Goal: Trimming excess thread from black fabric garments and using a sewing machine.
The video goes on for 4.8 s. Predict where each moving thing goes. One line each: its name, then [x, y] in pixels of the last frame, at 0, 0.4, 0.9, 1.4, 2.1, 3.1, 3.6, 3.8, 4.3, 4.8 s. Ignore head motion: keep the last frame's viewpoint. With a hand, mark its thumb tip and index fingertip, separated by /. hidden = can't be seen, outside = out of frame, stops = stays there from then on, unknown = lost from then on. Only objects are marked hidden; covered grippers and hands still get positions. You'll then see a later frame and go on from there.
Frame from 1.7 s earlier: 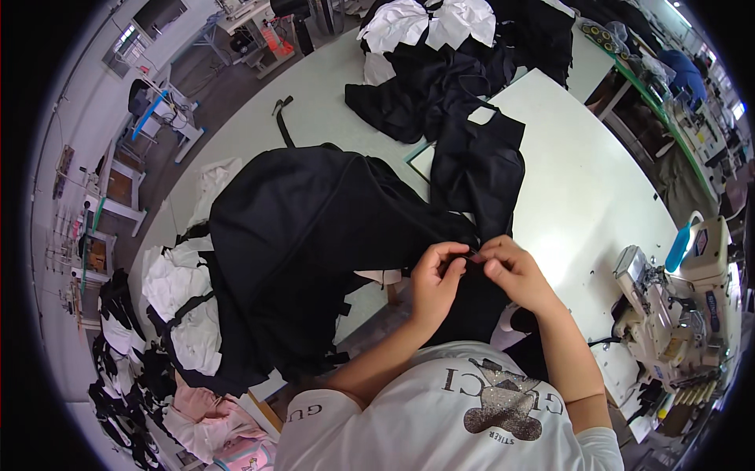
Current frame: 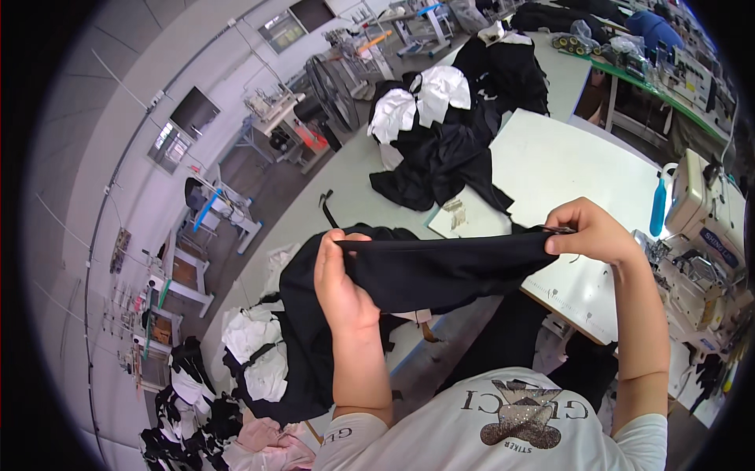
thread snips: [559, 230] [595, 209] [556, 229] [590, 241] [596, 250] [520, 277] [543, 327] [529, 286] [500, 286] [482, 285]
black fabric piece: [436, 271] [432, 255] [545, 295] [476, 279] [411, 287] [378, 292] [335, 348] [340, 282] [371, 282] [370, 275]
left hand: [327, 240]/[343, 238] [293, 210]/[303, 205] [515, 258]/[502, 258] [377, 247]/[382, 260] [199, 256]/[219, 258] [434, 292]/[439, 291] [339, 271]/[317, 255] [289, 250]/[268, 236] [423, 298]/[423, 295] [475, 299]/[460, 275]
right hand: [545, 249]/[551, 247] [582, 233]/[584, 229] [535, 259]/[534, 251] [576, 274]/[577, 263] [583, 280]/[586, 270] [507, 285]/[495, 273] [543, 331]/[532, 320] [517, 293]/[518, 285] [487, 292]/[492, 289] [487, 275]/[492, 289]

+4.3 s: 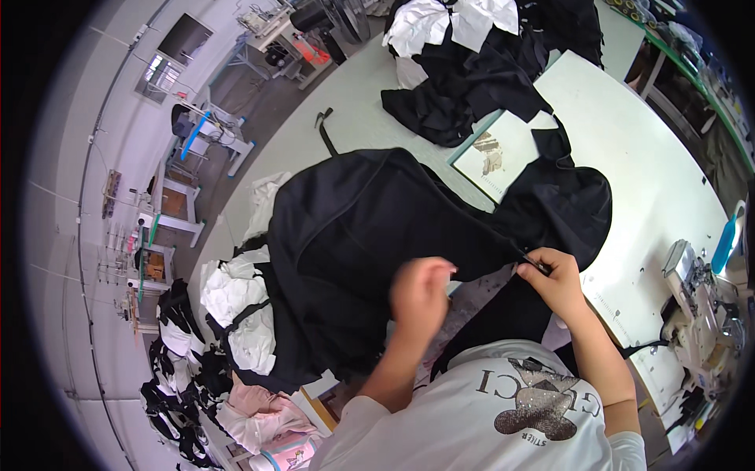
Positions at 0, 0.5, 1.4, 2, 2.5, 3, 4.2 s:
thread snips: [537, 265] [519, 263] [545, 273] [568, 291] [668, 289] [683, 292] [669, 281]
black fabric piece: [560, 210] [560, 210] [550, 228] [566, 297] [565, 344] [554, 300] outside
left hand: [444, 268]/[444, 264] [507, 277]/[493, 244] [445, 263]/[449, 262] [493, 249]/[489, 245] [285, 199]/[290, 188] [323, 161]/[311, 145] [150, 392]/[174, 364]
right hand: [521, 270]/[526, 266] [529, 253]/[529, 269] [533, 288]/[537, 283] [556, 315]/[560, 308] [659, 320]/[648, 298] [667, 318]/[651, 295] [655, 316]/[639, 293]

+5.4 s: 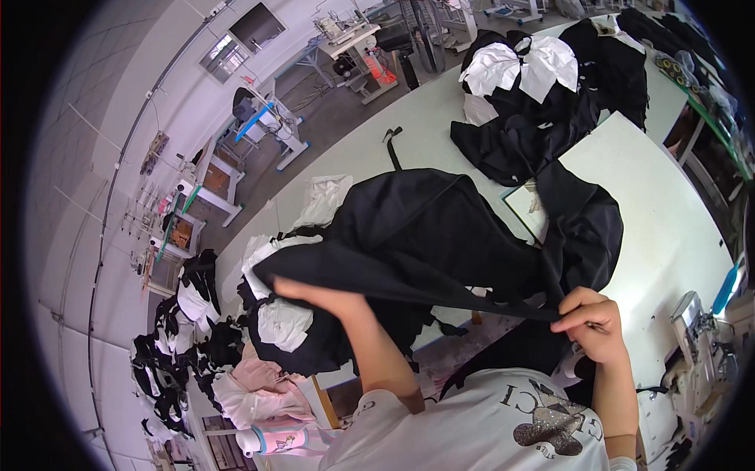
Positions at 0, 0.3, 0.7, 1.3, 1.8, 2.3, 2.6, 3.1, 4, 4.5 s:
thread snips: hidden hidden [565, 279] [568, 276] [567, 307] [547, 299] [542, 297] [589, 303] [593, 308] [612, 304]
black fabric piece: [383, 280] [319, 336] [440, 245] [428, 259] [435, 257] [426, 256] [428, 254] [413, 249] stops
black fabric piece: [583, 226] [583, 226] [583, 226] [583, 226] [583, 226] [583, 226] [583, 226] [582, 231] [583, 240] [564, 255]
left hand: [291, 281]/[279, 255] [325, 347]/[302, 306] [392, 198]/[380, 188] [493, 296]/[494, 298] [541, 298]/[532, 288] [544, 308]/[539, 273] [545, 310]/[539, 271] [473, 263]/[474, 251] [511, 267]/[516, 247] [560, 254]/[556, 256]
right hand: [569, 332]/[551, 327] [577, 326]/[554, 309] [570, 279]/[556, 258] [559, 279]/[554, 254] [557, 301]/[548, 280] [552, 287]/[564, 301] [544, 292]/[551, 306] [572, 311]/[579, 302] [574, 311]/[579, 306] [590, 320]/[593, 312]

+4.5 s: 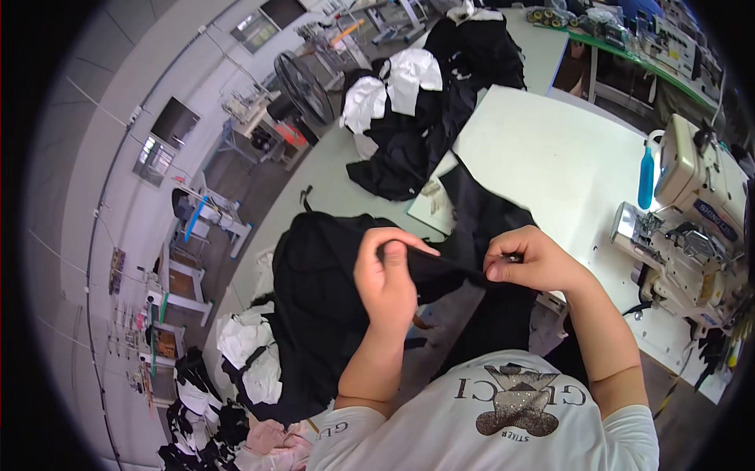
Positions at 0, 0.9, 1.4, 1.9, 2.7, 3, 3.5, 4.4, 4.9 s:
thread snips: [507, 258] [589, 235] [622, 230] [562, 242] [616, 220] [604, 220] [548, 324] [466, 244] [460, 245]
black fabric piece: [472, 235] [463, 247] [437, 244] [520, 303] [387, 327] [383, 287] [322, 343] [358, 279] [338, 281]
left hand: [400, 238]/[410, 241] [291, 145]/[319, 151] [269, 149]/[282, 147] [503, 285]/[490, 284] [174, 358]/[197, 331] [228, 266]/[221, 273] [262, 345]/[265, 319] [303, 268]/[296, 261] [259, 240]/[276, 232]
right hand: [487, 280]/[491, 273] [574, 261]/[571, 254] [607, 255]/[593, 245] [545, 270]/[535, 264] [602, 247]/[586, 243] [575, 256]/[557, 251] [543, 324]/[509, 312] [451, 258]/[440, 251] [443, 257]/[433, 251]

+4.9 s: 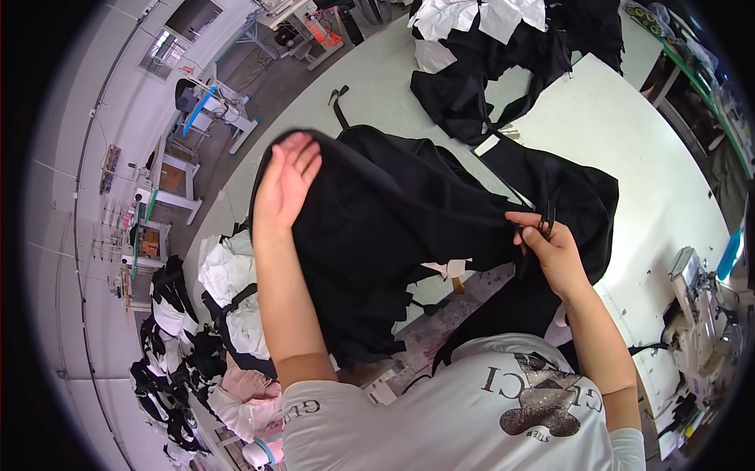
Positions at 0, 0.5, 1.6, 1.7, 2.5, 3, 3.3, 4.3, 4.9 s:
thread snips: [546, 223] [539, 229] [531, 240] [529, 239] [630, 298] [698, 293] [704, 283] [695, 278] [682, 264]
black fabric piece: [377, 224] [397, 217] [396, 224] [398, 223] [418, 259] hidden hidden hidden hidden
black fabric piece: [569, 200] [569, 200] [569, 200] [569, 200] [558, 260] [549, 279] [537, 248] [573, 324] [468, 262]
left hand: [273, 147]/[300, 140] [497, 256]/[488, 239] [496, 257]/[481, 215] [495, 256]/[481, 216] [514, 255]/[518, 280] [318, 167]/[361, 177] [393, 137]/[388, 139] [330, 386]/[327, 275] [203, 200]/[194, 209]
right hand: [523, 230]/[510, 217] [518, 237]/[507, 220] [508, 250]/[520, 250] [511, 259]/[523, 251] [608, 337]/[607, 314] [679, 332]/[672, 308] [683, 317]/[677, 293] [675, 310]/[670, 296] [656, 295]/[653, 283]

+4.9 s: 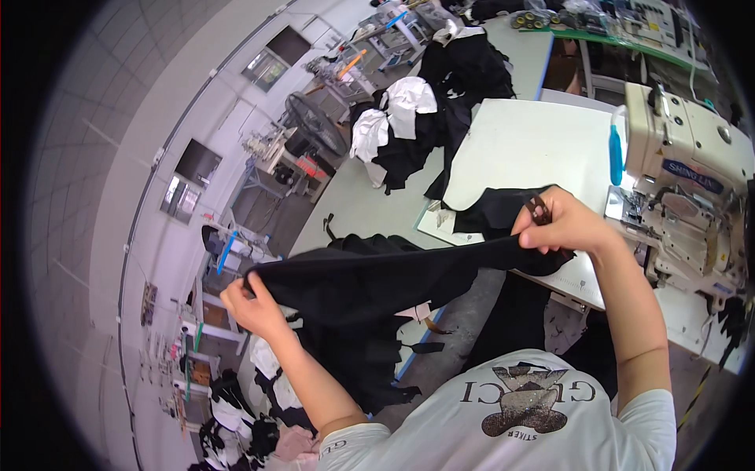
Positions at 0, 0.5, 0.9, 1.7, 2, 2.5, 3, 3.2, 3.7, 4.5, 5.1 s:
thread snips: [538, 211] [523, 308] [488, 265] [451, 245] [449, 250] [444, 274] [438, 271] [462, 284] [516, 256] [571, 175] [510, 217]
black fabric piece: [377, 283] [345, 344] [345, 290] [360, 282] [355, 287] [354, 291] stops
black fabric piece: [498, 212] [498, 212] [498, 212] [498, 212] [498, 212] [498, 212] [498, 212] [500, 235] [487, 235] [444, 232] [480, 242]
left hand: [249, 282]/[244, 288] [293, 344]/[291, 322] [288, 284]/[273, 271] [382, 299]/[385, 304] [444, 284]/[436, 280] [436, 287]/[430, 274] [434, 288]/[421, 267] [439, 282]/[431, 270] [399, 235]/[403, 232] [295, 208]/[311, 206] [473, 232]/[462, 228]
right hand: [522, 246]/[520, 240] [507, 319]/[495, 311] [474, 269]/[474, 267] [443, 253]/[437, 259] [442, 258]/[435, 261] [445, 266]/[460, 277] [438, 272]/[453, 276] [449, 298]/[458, 278] [514, 250]/[504, 240] [548, 204]/[544, 194] [515, 203]/[508, 193]

